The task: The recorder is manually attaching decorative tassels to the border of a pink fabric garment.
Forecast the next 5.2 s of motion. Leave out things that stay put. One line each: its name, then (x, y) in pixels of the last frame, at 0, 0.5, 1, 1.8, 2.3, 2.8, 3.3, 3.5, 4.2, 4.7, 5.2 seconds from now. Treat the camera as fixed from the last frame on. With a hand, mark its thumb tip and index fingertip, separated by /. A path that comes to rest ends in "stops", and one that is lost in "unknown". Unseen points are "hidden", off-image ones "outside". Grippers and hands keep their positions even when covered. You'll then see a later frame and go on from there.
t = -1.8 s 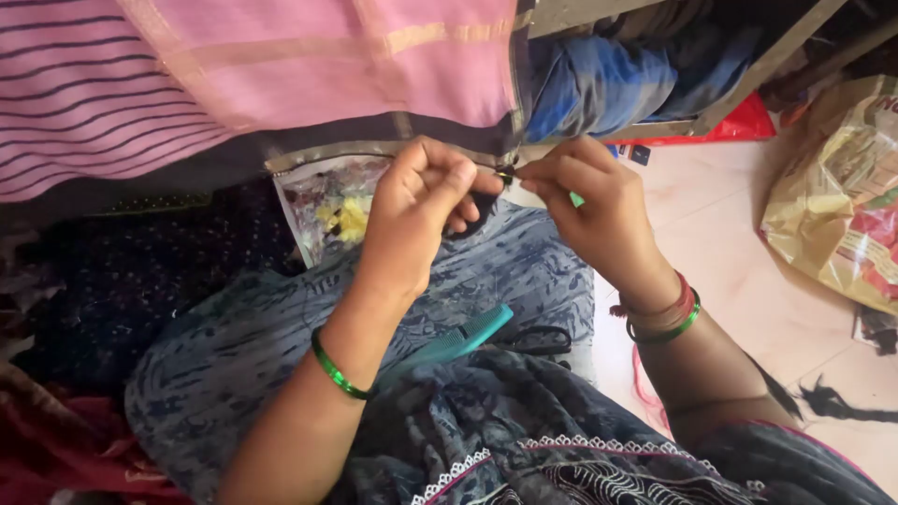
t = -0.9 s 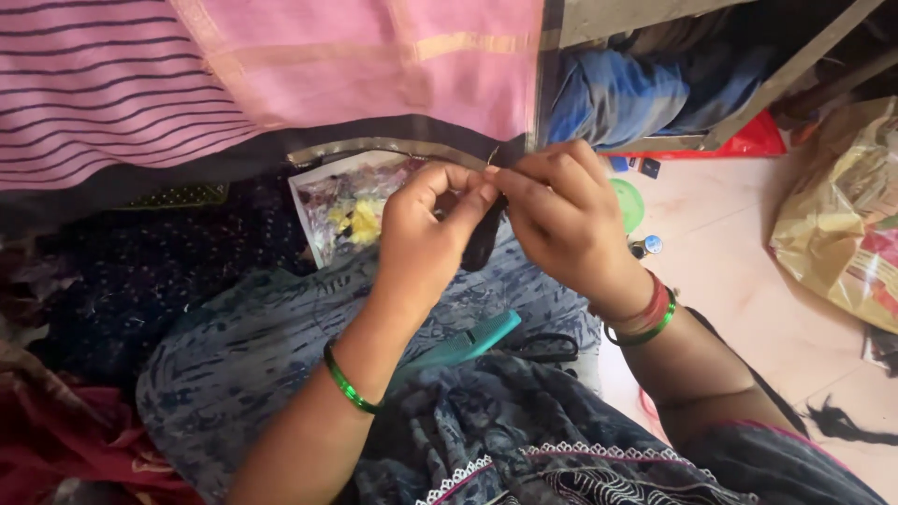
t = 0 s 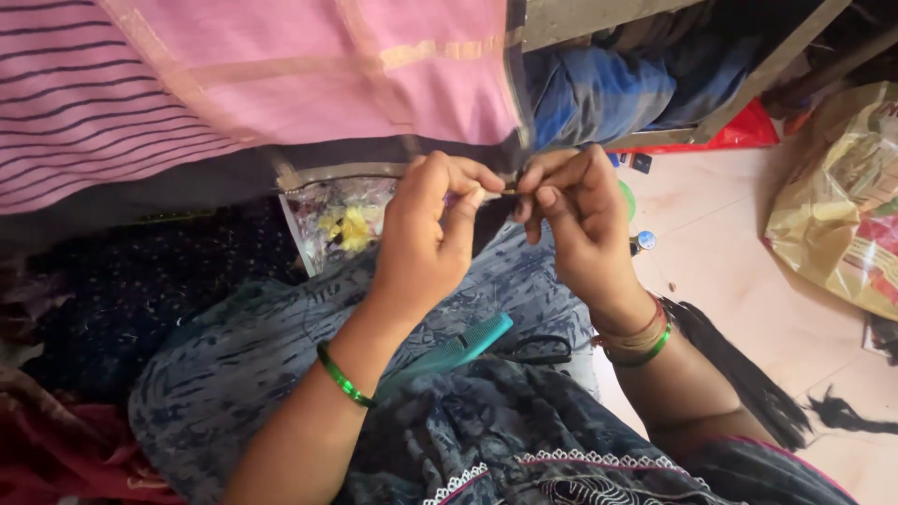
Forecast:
pink sari with black and gold border: (330, 84) (327, 97) (316, 128) (320, 160) (312, 159) (306, 130) (280, 146) (270, 145) stops
black-handled scissors: (516, 349) (516, 349) (515, 359) (594, 295) (588, 279) (606, 224) (519, 199) (498, 203) (494, 332) (502, 357) (502, 357)
bundle of black tassel thread: (490, 222) (479, 213) (454, 194) (462, 239) (456, 242) (458, 225) (457, 231) (452, 232) (430, 225) (410, 243) (459, 226)
left hand: (475, 187)/(471, 189) (491, 238)/(486, 233) (465, 217)/(459, 218) (450, 199)/(444, 203) (441, 193)/(443, 191) (467, 165)/(477, 163) (458, 184)/(473, 188) (456, 185)/(470, 190) (413, 188)/(425, 194) (384, 218)/(393, 217) (404, 269)/(410, 221)
right hand: (541, 185)/(548, 184) (510, 255)/(503, 247) (557, 398)/(537, 379) (619, 352)/(619, 334) (611, 322)/(622, 305) (646, 287)/(667, 246) (569, 248)/(593, 189) (553, 254)/(582, 193) (571, 360)/(559, 323) (418, 306)/(418, 305) (392, 259)/(380, 253)

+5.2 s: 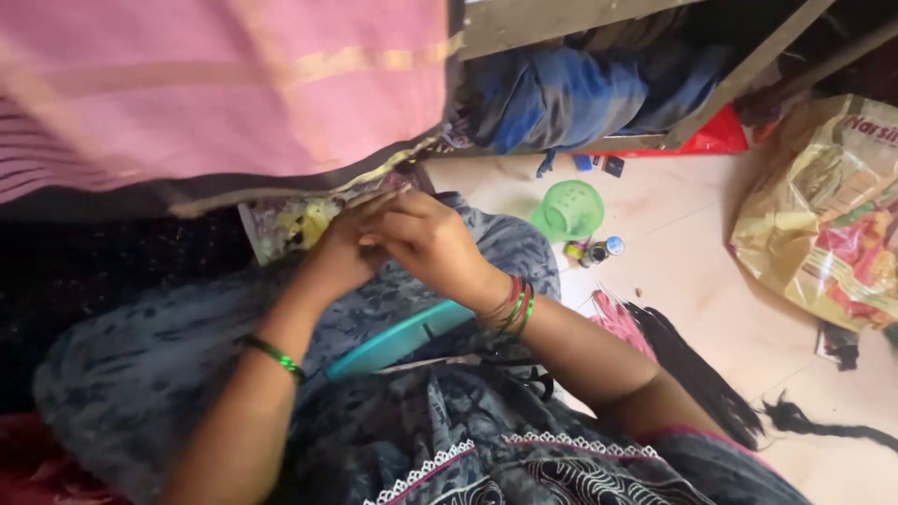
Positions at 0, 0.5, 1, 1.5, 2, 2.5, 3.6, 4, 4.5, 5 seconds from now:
pink sari with black and gold border: (253, 95) (253, 95) (253, 95) (313, 48) (334, 55) (333, 58) (340, 72) (355, 78) (348, 70) (348, 73)
bundle of black tassel thread: (454, 205) (548, 171) (503, 212) (482, 190) (510, 214) (496, 226) (483, 215) (495, 204) (564, 166) (595, 149)
left hand: (394, 250)/(402, 199) (350, 248)/(352, 235) (449, 259)/(433, 259) (454, 153)/(460, 157) (467, 214)/(475, 211) (474, 209)/(482, 215) (486, 181)/(502, 193) (489, 182)/(509, 190) (473, 154)/(492, 175) (486, 193)/(488, 190)
right hand: (384, 237)/(372, 230) (632, 81)/(626, 75) (652, 98)/(644, 97) (507, 196)/(505, 187) (492, 213)/(486, 208) (492, 211)/(487, 207) (510, 190)/(514, 191) (563, 146)/(575, 144) unknown

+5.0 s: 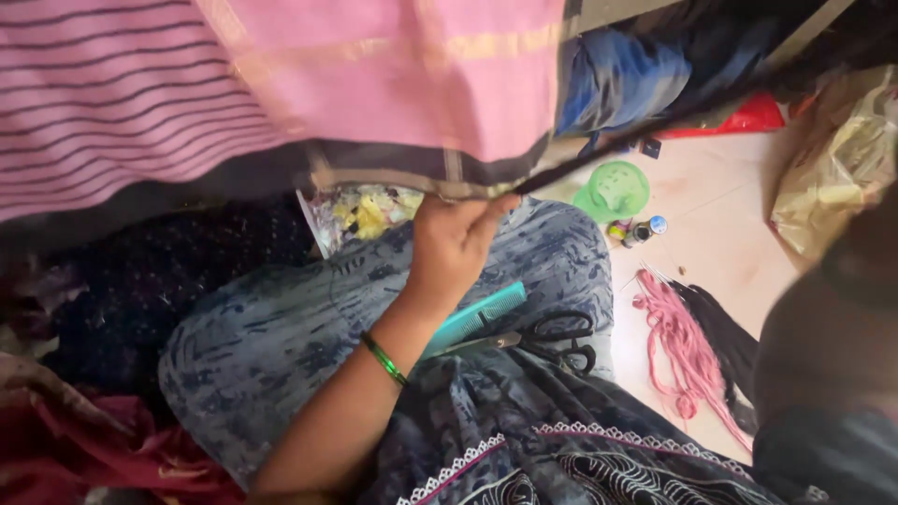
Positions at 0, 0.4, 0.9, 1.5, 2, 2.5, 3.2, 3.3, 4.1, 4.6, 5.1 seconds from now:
pink sari with black and gold border: (368, 81) (368, 76) (343, 62) (374, 64) (370, 70) (368, 57) (358, 44) (354, 36) (355, 54) (353, 59) (348, 51)
teal plastic comb: (470, 318) (470, 318) (470, 318) (470, 318) (444, 337) (495, 288) (564, 198) (580, 208) (559, 218) (563, 257) (478, 336)
bundle of black tassel thread: (617, 143) (512, 257) (480, 214) (476, 217) (469, 211) (460, 206) (473, 182) (469, 199) (467, 202) (466, 217) (479, 202)
left hand: (507, 194)/(508, 191) (513, 199)/(519, 194) (475, 204)/(480, 203) (498, 175)/(498, 177) (491, 161)/(499, 173) (483, 155)/(493, 166) (481, 148)/(486, 162) (477, 148)/(482, 159) (469, 150)/(476, 161) (465, 157)/(474, 170) (478, 193)/(492, 201)
right hand: (852, 320)/(837, 325) (570, 344)/(551, 348) (497, 168)/(478, 180) (513, 253)/(519, 233) (479, 335)/(462, 322) (507, 311)/(485, 262) (579, 206)/(533, 187) (574, 205)/(534, 200) (557, 214)/(519, 218) (549, 256)/(535, 261) (515, 157)/(486, 166)

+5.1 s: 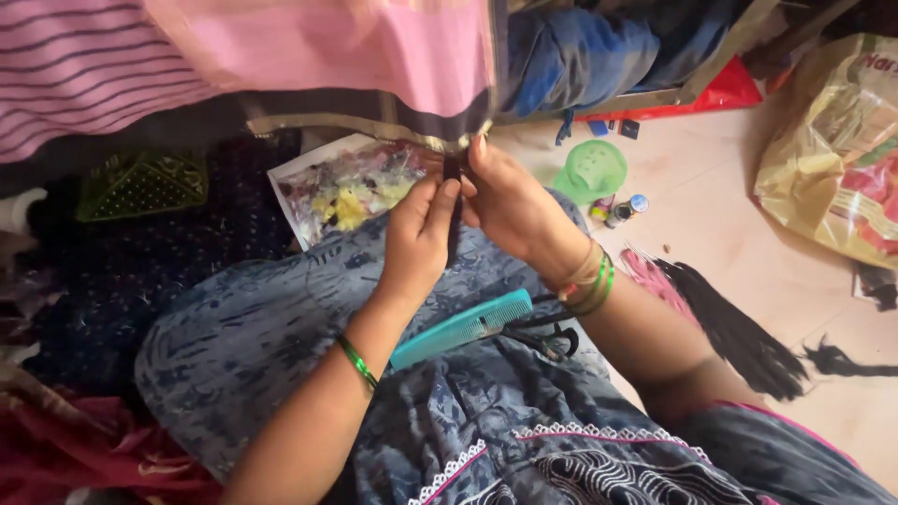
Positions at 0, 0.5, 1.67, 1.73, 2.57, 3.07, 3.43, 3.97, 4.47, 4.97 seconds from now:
pink sari with black and gold border: (309, 49) (320, 50) (337, 46) (327, 44) (307, 43) (324, 48) (317, 50) (330, 51) (323, 70) (323, 74)
bundle of black tassel thread: (453, 196) (460, 199) (480, 214) (487, 216) (460, 198) (468, 205) (458, 204) (463, 213) (464, 184) (460, 184)
left hand: (452, 187)/(468, 195) (469, 165)/(472, 169) (485, 166)/(490, 187) (484, 167)/(490, 185) (462, 157)/(460, 154) (480, 161)/(484, 163) (443, 153)/(454, 151) (475, 163)/(488, 166) (462, 156)/(477, 159) (451, 156)/(467, 158)
right hand: (485, 149)/(457, 159) (470, 180)/(463, 172) (494, 181)/(481, 208) (491, 185)/(481, 208) unknown

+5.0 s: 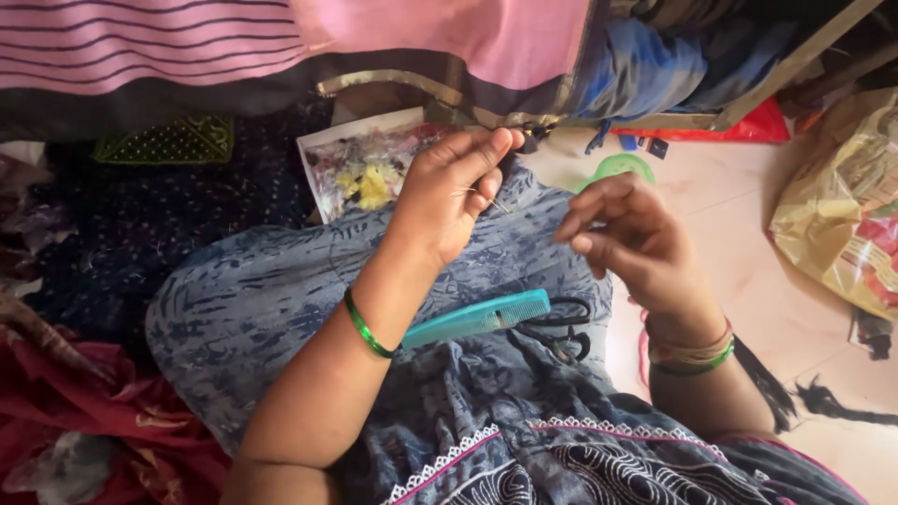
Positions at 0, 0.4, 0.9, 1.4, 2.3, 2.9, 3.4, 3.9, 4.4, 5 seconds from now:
pink sari with black and gold border: (386, 31) (390, 7) outside outside outside outside (390, 5) (405, 5) (372, 10) (386, 16)
bundle of black tassel thread: (505, 168) (502, 169) (484, 210) (448, 156) (438, 163) (449, 157) (447, 162) (450, 160) (453, 159) (467, 186)
left hand: (502, 137)/(516, 142) (504, 145)/(515, 152) (515, 162)/(512, 167) (485, 139)/(484, 133) (483, 151)/(480, 145) (480, 145)/(475, 139) (487, 154)/(487, 149) (486, 148)/(483, 138) (489, 150)/(482, 140) (466, 130)/(460, 134)
right hand: (573, 247)/(578, 209) (577, 225)/(574, 197) (550, 123)/(530, 117) (485, 108)/(474, 100) (526, 174)/(508, 170) (489, 122)/(487, 102) (539, 178)/(513, 169) (485, 125)/(484, 113) (505, 139)/(511, 138) (508, 143)/(507, 143)

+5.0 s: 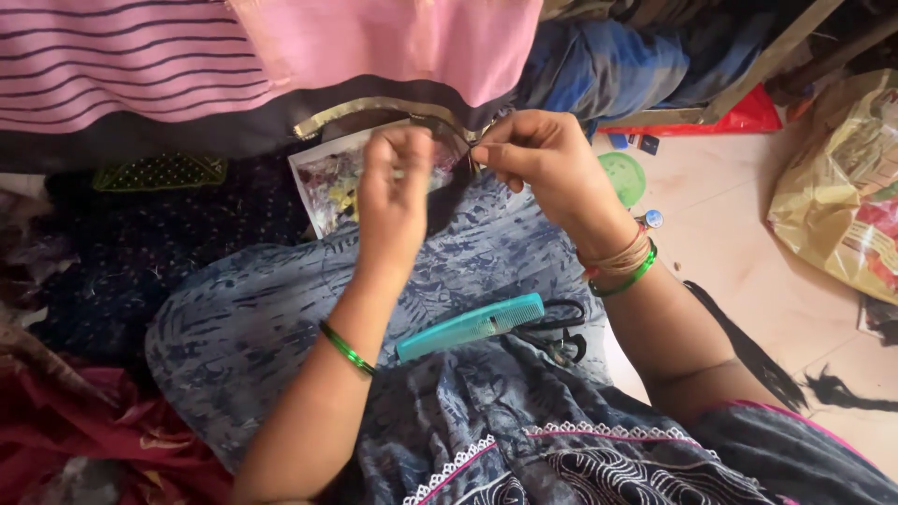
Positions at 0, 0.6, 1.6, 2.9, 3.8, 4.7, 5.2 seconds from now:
pink sari with black and gold border: (351, 42) (344, 32) (319, 27) (349, 40) (337, 37) (349, 39) (343, 30)
bundle of black tassel thread: (446, 199) (454, 188) (437, 185) (446, 196) (458, 189) (475, 195) (467, 193)
left hand: (438, 146)/(434, 149) (446, 154)/(436, 152) (474, 167)/(466, 163) (477, 189)/(473, 183) (454, 162)/(446, 157) (446, 172)/(467, 134) (454, 151)/(440, 158)
right hand: (482, 154)/(482, 154) (477, 154)/(482, 157) (494, 153)/(487, 150) (487, 139)/(491, 132) (506, 164)/(488, 156) (513, 161)/(501, 155) (523, 179)/(490, 175)

